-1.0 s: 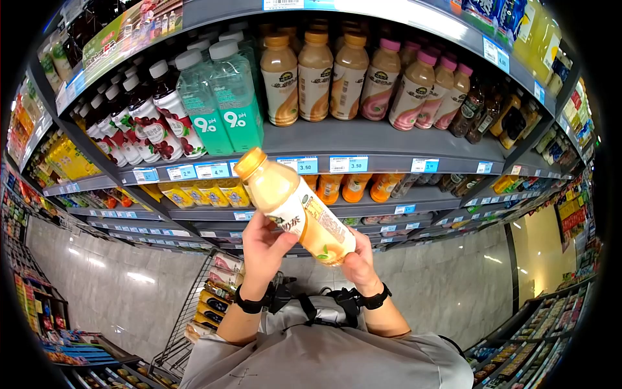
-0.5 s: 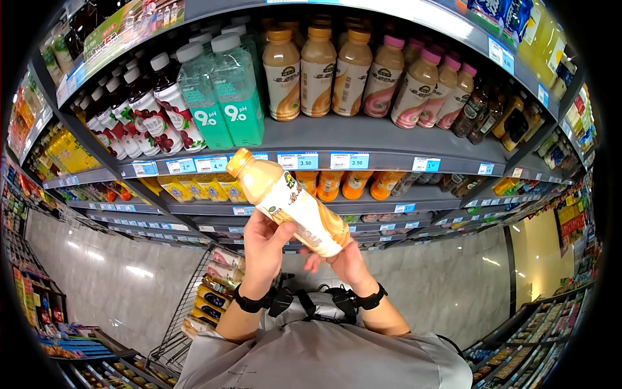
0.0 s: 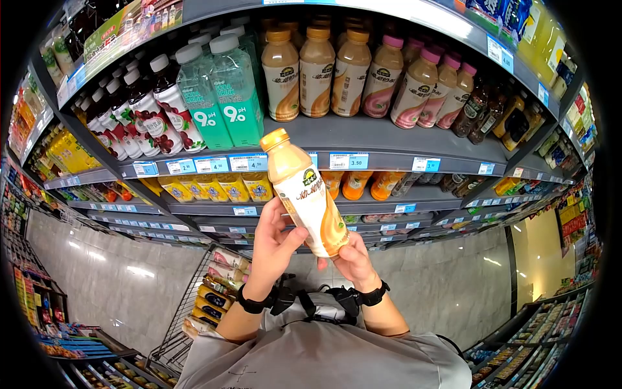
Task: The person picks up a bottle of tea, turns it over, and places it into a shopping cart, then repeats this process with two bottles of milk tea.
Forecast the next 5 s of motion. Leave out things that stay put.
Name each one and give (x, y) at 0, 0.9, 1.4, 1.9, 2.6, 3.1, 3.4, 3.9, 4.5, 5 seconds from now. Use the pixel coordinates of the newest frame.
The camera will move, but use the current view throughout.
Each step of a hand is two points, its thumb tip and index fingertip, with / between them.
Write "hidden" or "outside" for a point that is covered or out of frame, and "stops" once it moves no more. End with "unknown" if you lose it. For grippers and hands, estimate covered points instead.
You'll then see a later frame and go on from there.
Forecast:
milk tea bottle with orange cap: (305, 194) (301, 197) (288, 206) (282, 206) (286, 202) (280, 204) (285, 209) (313, 234) (306, 227) (317, 235)
left hand: (305, 226)/(292, 194) (295, 230)/(277, 195) (290, 228)/(274, 195) (292, 232)/(279, 200) (288, 228)/(282, 203) (271, 212)/(272, 194) (279, 222)/(278, 199) (305, 257)/(303, 211) (301, 234)/(269, 183) (285, 215)/(303, 204)
right hand: (346, 243)/(318, 232) (345, 247)/(322, 220) (358, 221)/(311, 222) (322, 252)/(324, 207) (336, 238)/(313, 225) (325, 241)/(330, 206) (322, 256)/(309, 223) (307, 266)/(305, 224) (323, 279)/(324, 222) (343, 286)/(332, 210)

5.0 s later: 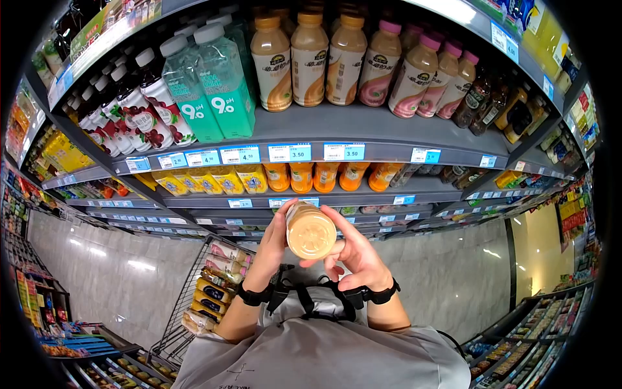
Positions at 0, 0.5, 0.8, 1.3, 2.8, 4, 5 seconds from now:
milk tea bottle with orange cap: (310, 230) (351, 206) (361, 186) (202, 306) (145, 319) (154, 322) (154, 322)
wire shopping cart: (204, 301) (204, 301) (204, 301) (204, 301) (204, 301) (185, 338) (184, 335)
left hand: (277, 209)/(297, 197) (284, 211)/(302, 208) (271, 209)/(277, 198) (210, 273)/(208, 259) (215, 321)/(219, 319) (246, 343)/(246, 344) (237, 358)/(236, 358)
right hand: (336, 285)/(325, 204) (351, 255)/(341, 192) (342, 245)/(337, 205) (291, 284)/(277, 251) (194, 316)/(192, 303) (267, 287)/(274, 267) (257, 299)/(264, 289)

